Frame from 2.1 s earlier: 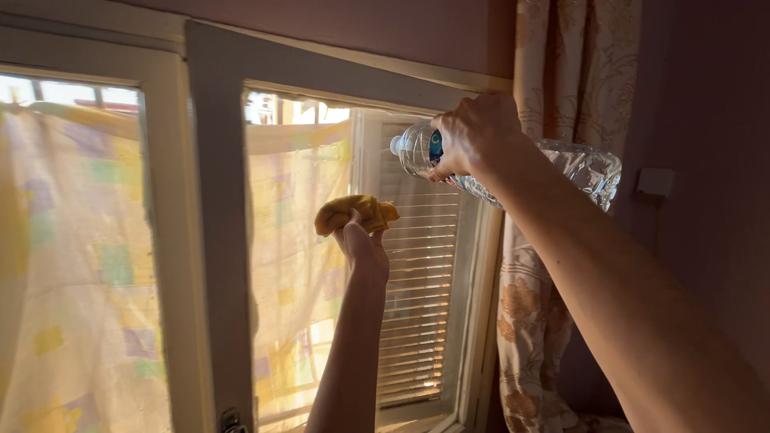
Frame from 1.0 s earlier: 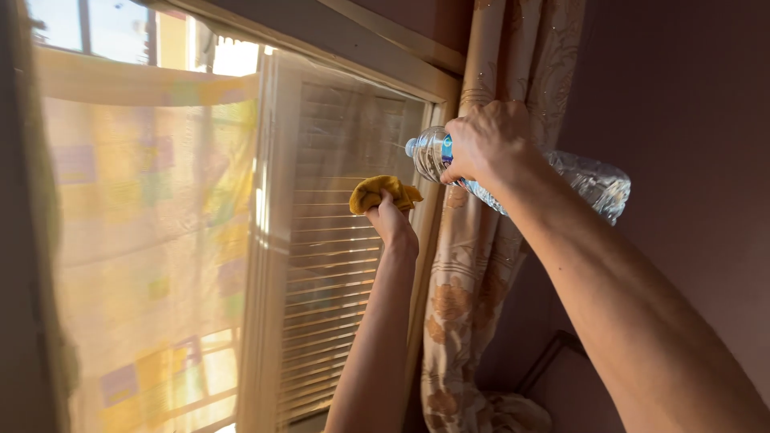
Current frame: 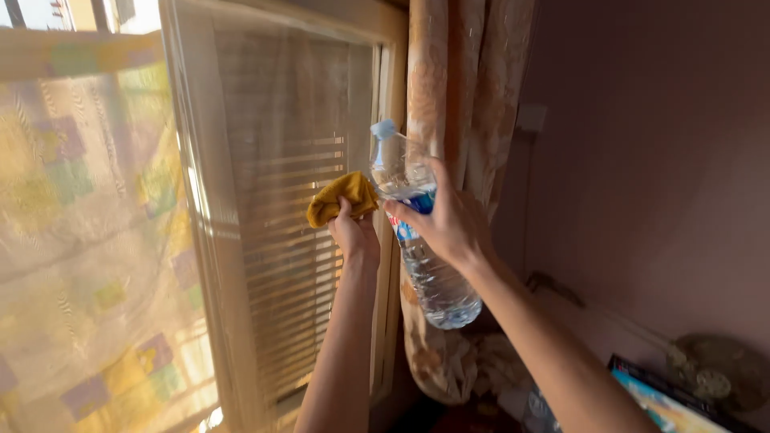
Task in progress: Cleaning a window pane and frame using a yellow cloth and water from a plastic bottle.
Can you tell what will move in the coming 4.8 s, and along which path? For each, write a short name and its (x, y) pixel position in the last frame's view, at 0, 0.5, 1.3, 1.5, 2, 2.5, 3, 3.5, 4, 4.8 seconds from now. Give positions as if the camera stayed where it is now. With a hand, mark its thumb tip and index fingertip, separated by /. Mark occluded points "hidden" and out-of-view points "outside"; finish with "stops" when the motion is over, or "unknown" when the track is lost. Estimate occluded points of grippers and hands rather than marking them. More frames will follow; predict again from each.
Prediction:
yellow cloth: (340, 198) (348, 311) outside outside outside outside outside outside outside outside
clear plastic water bottle with pale blue cap: (421, 231) outside outside outside outside outside outside outside stops
left hand: (338, 197)/(342, 188) (342, 312)/(339, 298) outside outside outside outside outside outside outside outside
right hand: (386, 207)/(422, 165) outside/(477, 373) outside outside outside outside outside outside outside outside

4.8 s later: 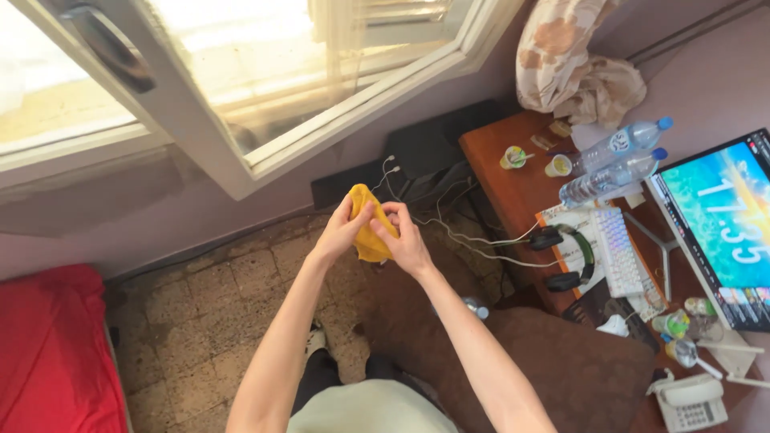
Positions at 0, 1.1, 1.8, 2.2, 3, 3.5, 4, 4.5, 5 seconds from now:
yellow cloth: (372, 224) (345, 194) (391, 123) (415, 99) (415, 51) (411, 51) (395, 59) (372, 88) (367, 79)
white-framed window sash with metal handle: (295, 60) (295, 60) (295, 60) (295, 60) outside outside outside outside outside
left hand: (370, 207)/(371, 198) (333, 150)/(338, 157) (382, 82)/(387, 91) (398, 74)/(398, 78) (324, 88)/(333, 74) (327, 98)/(330, 94) (332, 85)/(338, 80) (335, 67)/(334, 70) (336, 73)/(338, 65)
right hand: (375, 223)/(382, 210) (376, 167)/(347, 172) (422, 120)/(395, 112) (426, 99)/(416, 89) (425, 48)/(421, 42) (417, 47)/(413, 46) (407, 52)/(398, 49) (371, 83)/(372, 82) (370, 70)/(368, 69)

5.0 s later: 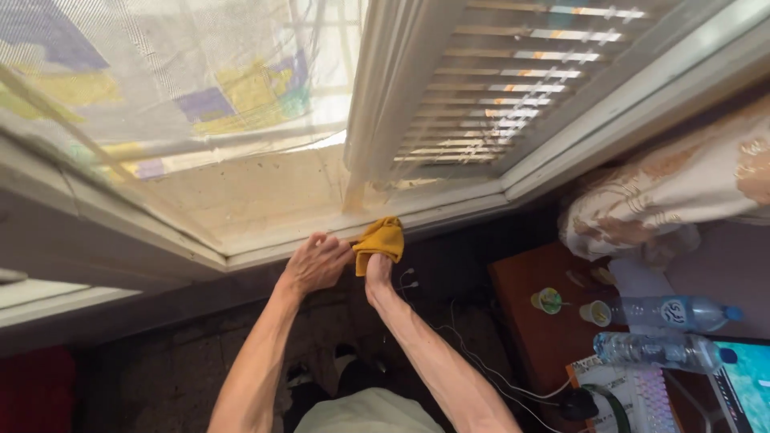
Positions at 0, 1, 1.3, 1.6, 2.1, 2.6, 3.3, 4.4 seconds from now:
yellow cloth: (379, 242) (451, 200) (484, 141) (498, 77) outside outside hidden hidden
white-framed window sash with metal handle: (325, 108) (394, 12) (394, 12) (394, 12) outside outside hidden hidden
left hand: (340, 259)/(344, 253) (339, 204)/(339, 203) (354, 143)/(360, 141) (366, 103)/(379, 79) outside unknown
right hand: (384, 237)/(382, 226) (447, 215)/(450, 189) (461, 164)/(473, 141) (463, 112)/(479, 77) outside unknown

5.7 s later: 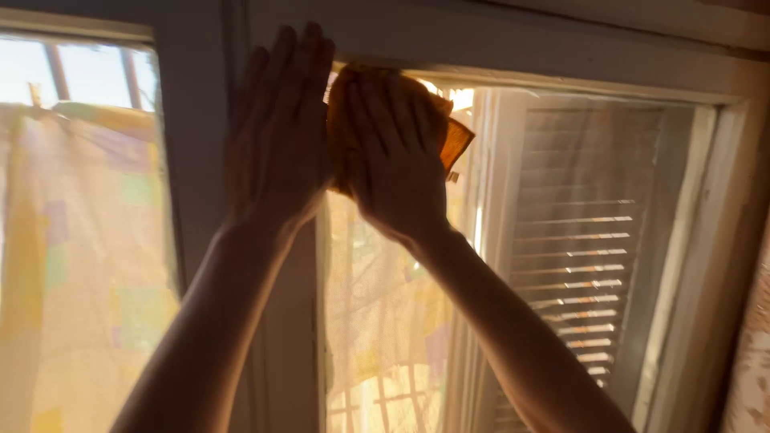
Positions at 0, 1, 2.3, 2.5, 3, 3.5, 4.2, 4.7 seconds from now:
yellow cloth: (395, 126) (368, 198) (402, 223) (407, 256) (409, 288) (503, 267) (402, 302) (514, 270)
white-framed window sash with metal handle: (493, 265) (522, 314) stops
left hand: (321, 96)/(322, 37) (304, 87)/(282, 5) (350, 212)/(332, 161) (360, 245)/(340, 197) (388, 290)/(341, 238) (370, 289)/(350, 242) (350, 297)/(337, 252) (342, 298)/(329, 254)
right hand: (350, 145)/(353, 90) (334, 225)/(324, 172) (352, 240)/(365, 191) (364, 278)/(362, 235) (373, 296)/(377, 263) (475, 271)/(504, 229) (355, 324)/(363, 282) (474, 280)/(504, 233)

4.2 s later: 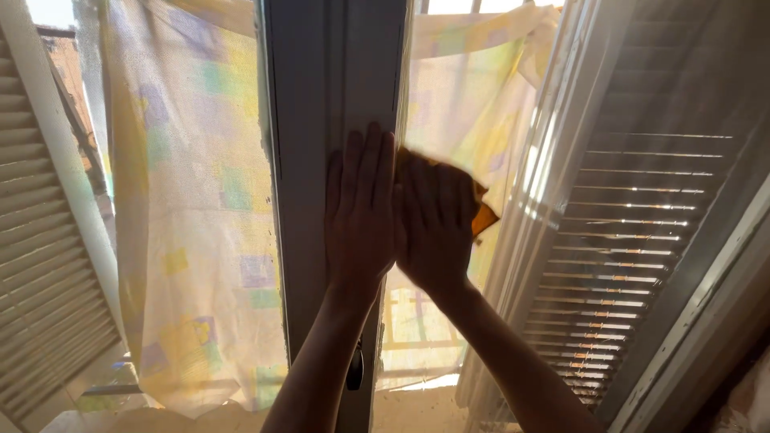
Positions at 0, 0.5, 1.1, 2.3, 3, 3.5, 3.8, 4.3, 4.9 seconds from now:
yellow cloth: (443, 196) (562, 175) (457, 174) (426, 254) (433, 266) (466, 270) (400, 302) (427, 278) (433, 364)
left hand: (395, 183)/(386, 137) (387, 183)/(379, 138) (401, 197)/(377, 153) (398, 213)/(370, 171) (388, 282)/(366, 232) (353, 312)/(347, 276) (347, 312)/(349, 278) (358, 343)/(316, 315) (369, 355)/(328, 341)
right hand: (398, 213)/(408, 174) (518, 183)/(558, 136) (418, 180)/(445, 141) (384, 263)/(394, 230) (400, 274)/(409, 246) (434, 279)/(448, 249) (368, 317)/(377, 286) (398, 285)/(417, 254) (401, 374)/(413, 343)

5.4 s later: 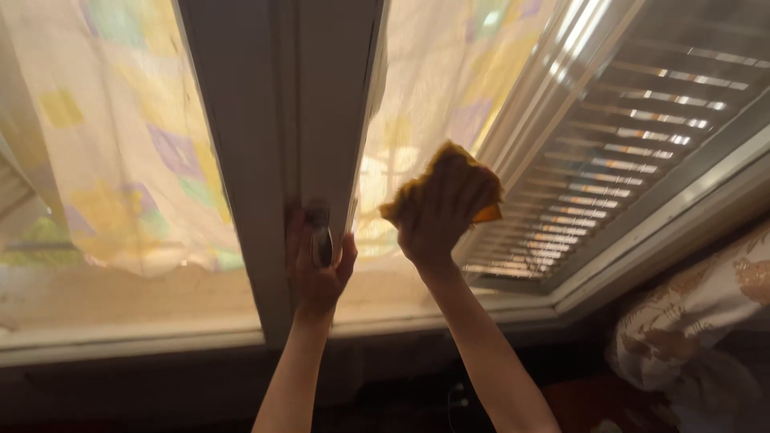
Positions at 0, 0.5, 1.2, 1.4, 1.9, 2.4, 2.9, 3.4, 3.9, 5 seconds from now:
yellow cloth: (443, 190) (428, 241) (386, 274) (466, 253) (380, 260) (435, 281) (378, 272) (444, 284) (432, 284) (496, 285)
white-framed window sash with metal handle: (529, 126) (529, 126) (529, 126) (529, 126) (529, 126) (529, 126) (529, 126) (496, 203) (510, 185) (538, 184)
left hand: (347, 235)/(310, 222) (339, 254)/(321, 232) (342, 257)/(323, 237) (340, 259)/(321, 241) (353, 304)/(331, 273) (348, 295)/(324, 276) (342, 305)/(333, 278) (355, 290)/(327, 268) (429, 313)/(428, 296) (501, 304)/(507, 282)
right hand: (411, 202)/(451, 164) (384, 254)/(406, 244) (373, 291)/(358, 274) (446, 264)/(461, 240) (355, 272)/(355, 254) (415, 291)/(412, 275) (351, 282)/(349, 267) (430, 294)/(423, 280) (422, 300)/(415, 284) (578, 287)/(592, 285)

